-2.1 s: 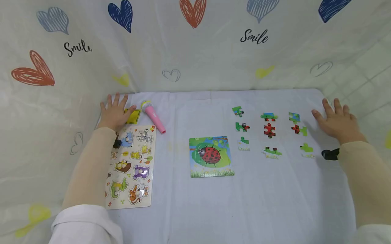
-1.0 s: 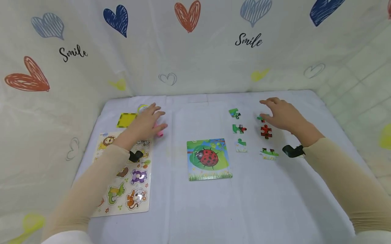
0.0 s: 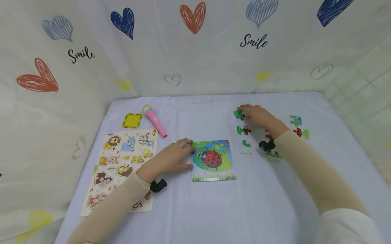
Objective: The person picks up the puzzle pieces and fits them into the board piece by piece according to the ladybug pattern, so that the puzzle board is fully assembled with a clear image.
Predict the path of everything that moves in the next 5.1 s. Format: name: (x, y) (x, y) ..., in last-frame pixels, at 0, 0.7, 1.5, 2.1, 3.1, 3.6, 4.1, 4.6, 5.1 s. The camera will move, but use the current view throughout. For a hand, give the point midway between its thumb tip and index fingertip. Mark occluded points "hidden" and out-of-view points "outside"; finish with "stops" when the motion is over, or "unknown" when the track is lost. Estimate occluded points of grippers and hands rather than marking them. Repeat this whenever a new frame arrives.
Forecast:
green corner puzzle piece with ladybug antenna: (239, 115) (241, 117) (218, 137) (202, 149) stops
left hand: (200, 159) (201, 166) stops
right hand: (248, 113) (250, 118) (228, 137) (215, 150) (209, 151) (214, 144) (240, 132) (270, 120) (279, 121)

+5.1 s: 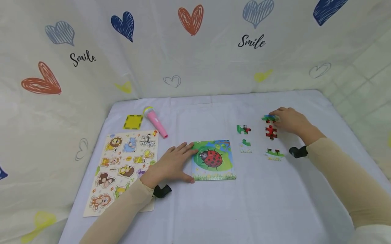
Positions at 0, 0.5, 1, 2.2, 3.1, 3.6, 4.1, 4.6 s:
blue, green and red edge puzzle piece: (270, 119) (269, 117) (263, 119) (237, 130) (216, 145) (213, 146) stops
right hand: (278, 120) (278, 121) (270, 122) (245, 132) (223, 147) (219, 151) stops

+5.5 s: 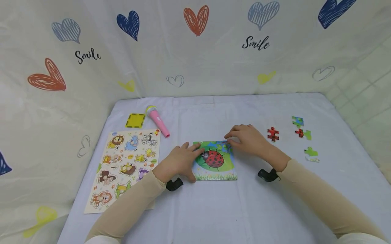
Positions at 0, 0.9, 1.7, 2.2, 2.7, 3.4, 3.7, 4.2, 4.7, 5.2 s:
blue and green corner puzzle piece: (298, 121) (298, 121) (297, 119) (297, 120) (296, 119) (289, 120) (289, 119) (287, 117) (272, 117) (257, 125)
right hand: (233, 141) (275, 124) (306, 124) (306, 122) (307, 120) (300, 120) (298, 119) (297, 114) (280, 112) (265, 121)

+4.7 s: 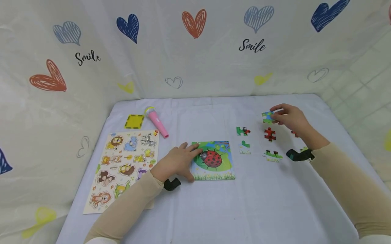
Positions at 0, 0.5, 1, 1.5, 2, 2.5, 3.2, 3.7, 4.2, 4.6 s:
blue and green corner puzzle piece: (268, 117) (253, 125) (238, 136) (223, 148) (222, 148) (221, 147) (222, 147) (223, 147) (220, 146) (220, 146)
right hand: (276, 112) (261, 121) (246, 133) (233, 142) (231, 142) (229, 144) (223, 150) stops

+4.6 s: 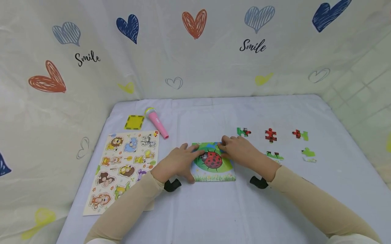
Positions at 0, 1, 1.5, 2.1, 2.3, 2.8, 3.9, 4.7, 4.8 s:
green and red puzzle piece with ladybug face: (244, 131) (244, 131) (243, 131) (242, 131) (241, 132) (240, 132) (229, 138) (213, 153) (211, 155)
right hand: (225, 152) (235, 143) (258, 134) (253, 136) (253, 137) (251, 135) (240, 139) (224, 153) (223, 155)

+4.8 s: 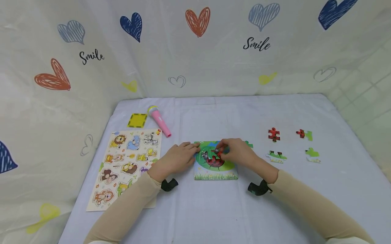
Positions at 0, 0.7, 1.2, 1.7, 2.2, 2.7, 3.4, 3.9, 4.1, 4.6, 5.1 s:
green and red puzzle piece with ladybug face: (213, 154) (206, 159) stops
right hand: (225, 154) (216, 159) (214, 159) (213, 160) (212, 160) (212, 159) (219, 156) (247, 143) (260, 139) (283, 132) (280, 132)

